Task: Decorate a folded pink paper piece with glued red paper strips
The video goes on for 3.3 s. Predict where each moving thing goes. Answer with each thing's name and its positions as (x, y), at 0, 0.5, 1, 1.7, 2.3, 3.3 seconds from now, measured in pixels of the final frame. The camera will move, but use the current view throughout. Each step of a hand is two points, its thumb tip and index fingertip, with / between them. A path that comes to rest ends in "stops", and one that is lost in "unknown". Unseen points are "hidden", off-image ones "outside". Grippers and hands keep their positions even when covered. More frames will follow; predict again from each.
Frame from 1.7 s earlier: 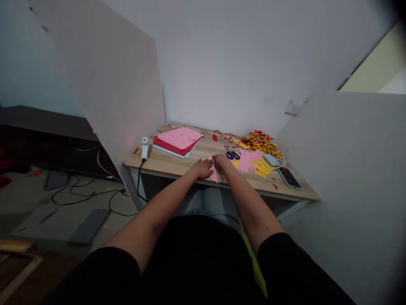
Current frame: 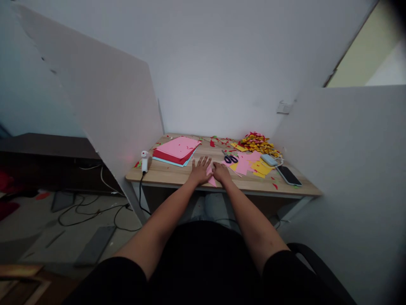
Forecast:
left hand: (211, 173)/(211, 159) (209, 170)/(214, 157) (212, 173)/(217, 163) (213, 176)/(218, 170) (208, 175)/(216, 169) (201, 168)/(197, 164)
right hand: (211, 169)/(213, 164) (214, 168)/(215, 159) (208, 173)/(209, 168) (209, 178)/(211, 172) (211, 173)/(214, 169) (208, 176)/(210, 173)

